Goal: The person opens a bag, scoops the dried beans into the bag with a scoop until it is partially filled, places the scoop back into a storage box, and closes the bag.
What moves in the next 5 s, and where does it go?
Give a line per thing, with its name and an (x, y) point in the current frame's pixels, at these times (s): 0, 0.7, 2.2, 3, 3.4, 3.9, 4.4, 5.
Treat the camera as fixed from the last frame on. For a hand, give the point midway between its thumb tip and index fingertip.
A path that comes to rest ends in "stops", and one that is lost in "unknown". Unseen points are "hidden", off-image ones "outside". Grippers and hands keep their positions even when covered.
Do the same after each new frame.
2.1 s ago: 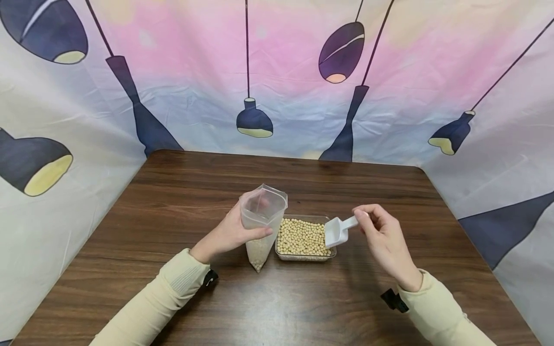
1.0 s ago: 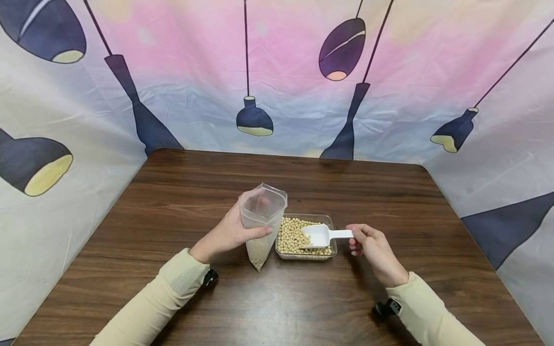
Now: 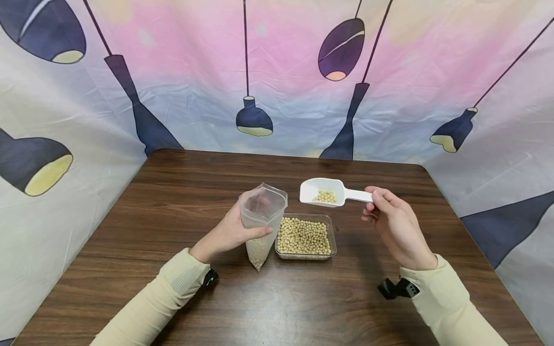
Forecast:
white plastic scoop: (329, 193) (304, 185) (327, 233) (317, 237) (318, 236) (324, 224) (333, 193) (303, 182)
right hand: (362, 193) (341, 177) (346, 222) (339, 231) (340, 229) (350, 221) (365, 193) (340, 178)

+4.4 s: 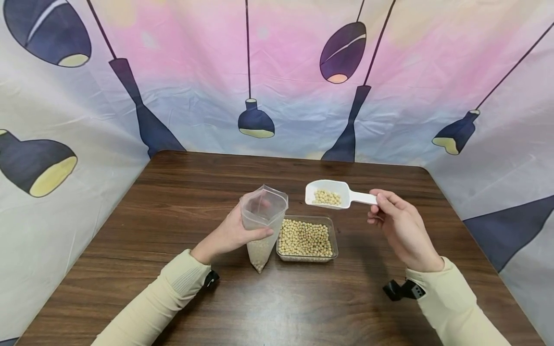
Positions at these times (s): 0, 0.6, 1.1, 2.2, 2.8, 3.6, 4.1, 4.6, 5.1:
white plastic scoop: (334, 195) (305, 184) (303, 185) (333, 235) (326, 239) (320, 237) (325, 222) (330, 197) (306, 182)
right hand: (366, 195) (341, 180) (337, 178) (338, 222) (344, 226) (341, 233) (352, 221) (362, 195) (342, 177)

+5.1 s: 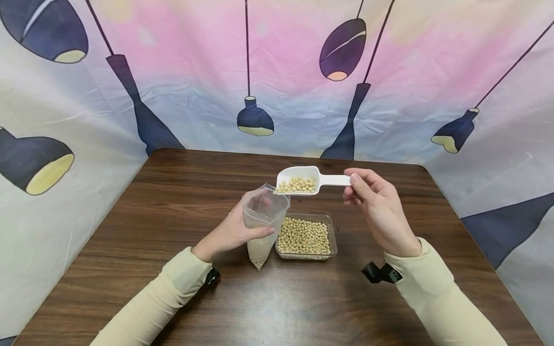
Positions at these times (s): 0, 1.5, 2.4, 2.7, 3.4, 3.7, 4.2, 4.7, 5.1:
white plastic scoop: (306, 181) (327, 174) (324, 229) (322, 233) (316, 236) (318, 233) (324, 220) (333, 198) (319, 187)
right hand: (342, 175) (359, 173) (339, 214) (340, 217) (334, 225) (338, 224) (348, 216) (362, 193) (355, 182)

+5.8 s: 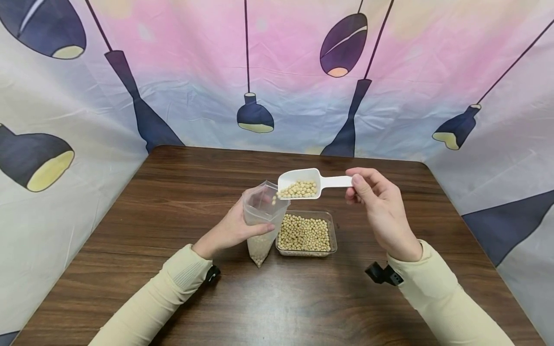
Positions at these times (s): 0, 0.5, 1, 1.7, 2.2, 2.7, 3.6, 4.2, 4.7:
white plastic scoop: (306, 184) (307, 183) (322, 178) (327, 236) (320, 234) (315, 234) (331, 202) (311, 184) (301, 185)
right hand: (344, 175) (344, 175) (358, 175) (339, 223) (341, 224) (337, 226) (361, 198) (346, 179) (334, 179)

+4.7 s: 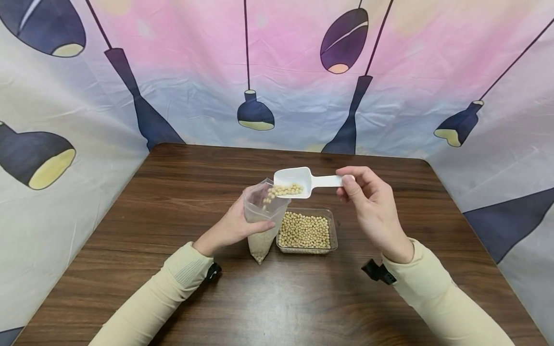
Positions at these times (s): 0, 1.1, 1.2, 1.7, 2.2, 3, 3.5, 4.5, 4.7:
white plastic scoop: (301, 183) (330, 231) (328, 232) (321, 232) (314, 234) (325, 215) (332, 181) (302, 181) (302, 183)
right hand: (334, 176) (338, 220) (337, 220) (339, 223) (333, 228) (350, 214) (364, 182) (334, 172) (334, 173)

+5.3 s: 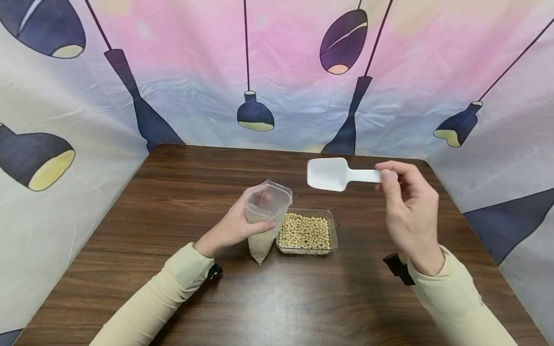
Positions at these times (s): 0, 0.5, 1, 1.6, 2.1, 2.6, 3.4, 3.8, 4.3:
white plastic scoop: (335, 174) (328, 225) (316, 231) (314, 230) (323, 212) (318, 181) (312, 182) (326, 222) (324, 225)
right hand: (369, 173) (344, 212) (334, 222) (335, 224) (350, 207) (353, 178) (339, 186) (331, 211) (335, 213)

